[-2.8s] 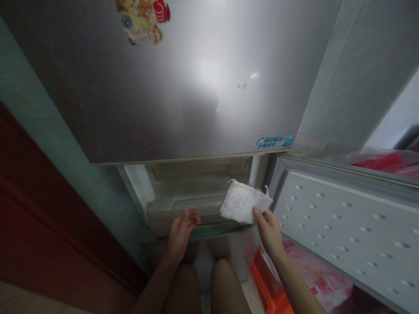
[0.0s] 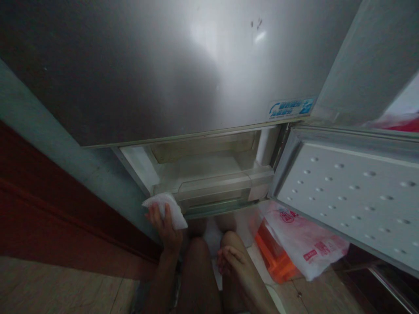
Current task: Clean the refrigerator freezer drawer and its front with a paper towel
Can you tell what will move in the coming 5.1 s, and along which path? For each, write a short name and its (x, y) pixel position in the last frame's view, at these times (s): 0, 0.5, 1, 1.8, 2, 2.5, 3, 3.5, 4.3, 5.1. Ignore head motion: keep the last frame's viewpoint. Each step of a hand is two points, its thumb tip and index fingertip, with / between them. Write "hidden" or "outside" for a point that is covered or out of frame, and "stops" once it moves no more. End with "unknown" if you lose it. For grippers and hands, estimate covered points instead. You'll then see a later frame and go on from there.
white paper towel: (166, 208) (172, 207) (215, 204) (268, 185) (250, 193) (251, 188) (263, 184) (157, 192) (260, 181) (201, 194)
left hand: (176, 219)/(166, 204) (186, 215)/(177, 201) (218, 212)/(227, 201) (270, 201)/(280, 193) (253, 207)/(265, 200) (250, 202)/(264, 196) (264, 197)/(278, 192) (162, 208)/(169, 184) (267, 193)/(280, 182) (204, 205)/(216, 189)
right hand: (223, 250)/(218, 260) (271, 203)/(274, 191) (268, 202)/(270, 189) (275, 205)/(270, 197) (275, 205)/(269, 197) (270, 205)/(267, 195) (268, 204)/(266, 194) stops

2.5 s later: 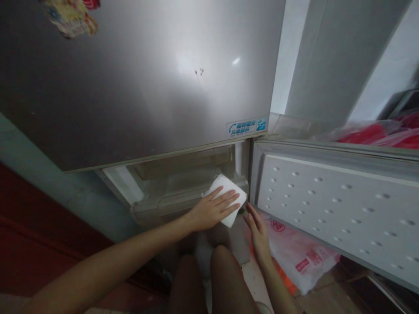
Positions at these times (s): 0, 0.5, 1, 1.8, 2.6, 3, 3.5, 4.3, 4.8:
white paper towel: (227, 199) (237, 194) (135, 209) (235, 191) (178, 207) (159, 212) (150, 214) (189, 205) (234, 190)
left hand: (227, 212)/(239, 205) (238, 206)/(251, 200) (142, 224)/(146, 200) (241, 202)/(252, 191) (182, 219)/(191, 201) (164, 224)/(172, 206) (158, 226)/(164, 208) (192, 218)/(199, 202) (237, 200)/(249, 191)

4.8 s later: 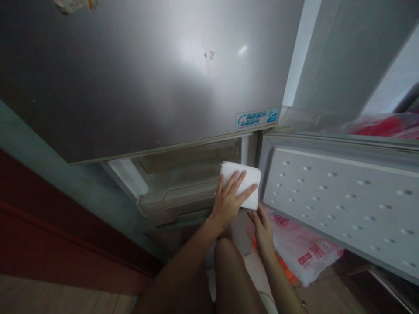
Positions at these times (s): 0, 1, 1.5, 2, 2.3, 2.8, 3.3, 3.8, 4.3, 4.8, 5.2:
white paper towel: (241, 184) (234, 194) (151, 220) (158, 219) (160, 209) (158, 197) (158, 199) (165, 200) (160, 204) (178, 196) (192, 190)
left hand: (244, 195)/(256, 186) (233, 203)/(247, 194) (160, 233)/(158, 214) (169, 227)/(157, 216) (169, 217)/(159, 204) (168, 208)/(155, 193) (166, 202)/(160, 197) (172, 199)/(173, 204) (162, 200)/(164, 205) unknown
right hand: (252, 210)/(253, 199) (251, 211)/(252, 200) (251, 211)/(253, 200) (231, 205)/(232, 190) (227, 200)/(228, 185) (224, 194)/(223, 178) (237, 189)/(244, 173) (235, 189)/(243, 175) stops

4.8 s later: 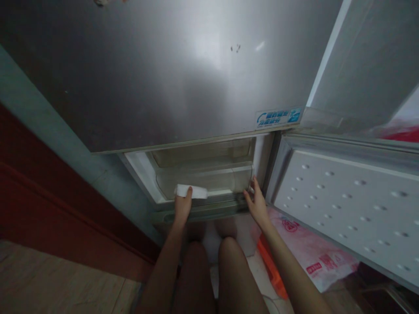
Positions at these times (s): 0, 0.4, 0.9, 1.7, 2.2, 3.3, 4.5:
white paper towel: (188, 192) (201, 187) (211, 188) (214, 190) (240, 189) hidden (211, 190)
right hand: (245, 191)/(254, 177) (244, 192)/(254, 178) (244, 192)/(254, 178) (250, 194)/(253, 179) (256, 203)/(258, 189) (258, 233)/(257, 221) (251, 201)/(254, 188)

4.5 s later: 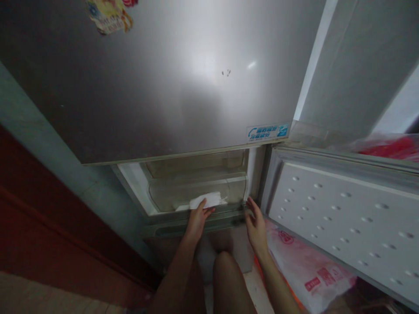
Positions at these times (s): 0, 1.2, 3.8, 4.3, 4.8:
white paper towel: (206, 201) (212, 192) (136, 220) (144, 214) (151, 208)
left hand: (208, 199)/(208, 198) (215, 195)/(212, 191) (140, 217)/(136, 218) unknown
right hand: (246, 212)/(249, 198) (244, 208)/(248, 194) (232, 211)/(241, 196) (225, 208)/(239, 195) (226, 204)/(238, 191)

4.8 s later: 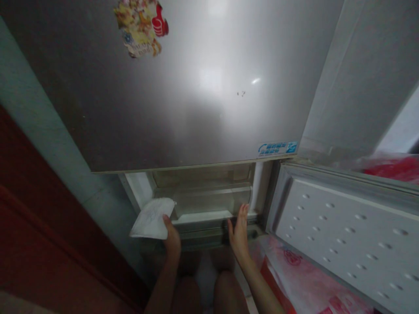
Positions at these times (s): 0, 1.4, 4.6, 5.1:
white paper towel: (153, 219) (172, 209) hidden hidden
clear plastic freezer drawer: (204, 201) (206, 194) stops
left hand: (163, 215)/(158, 212) (179, 207)/(173, 205) unknown
right hand: (230, 218)/(243, 205) (235, 207)/(248, 194) unknown

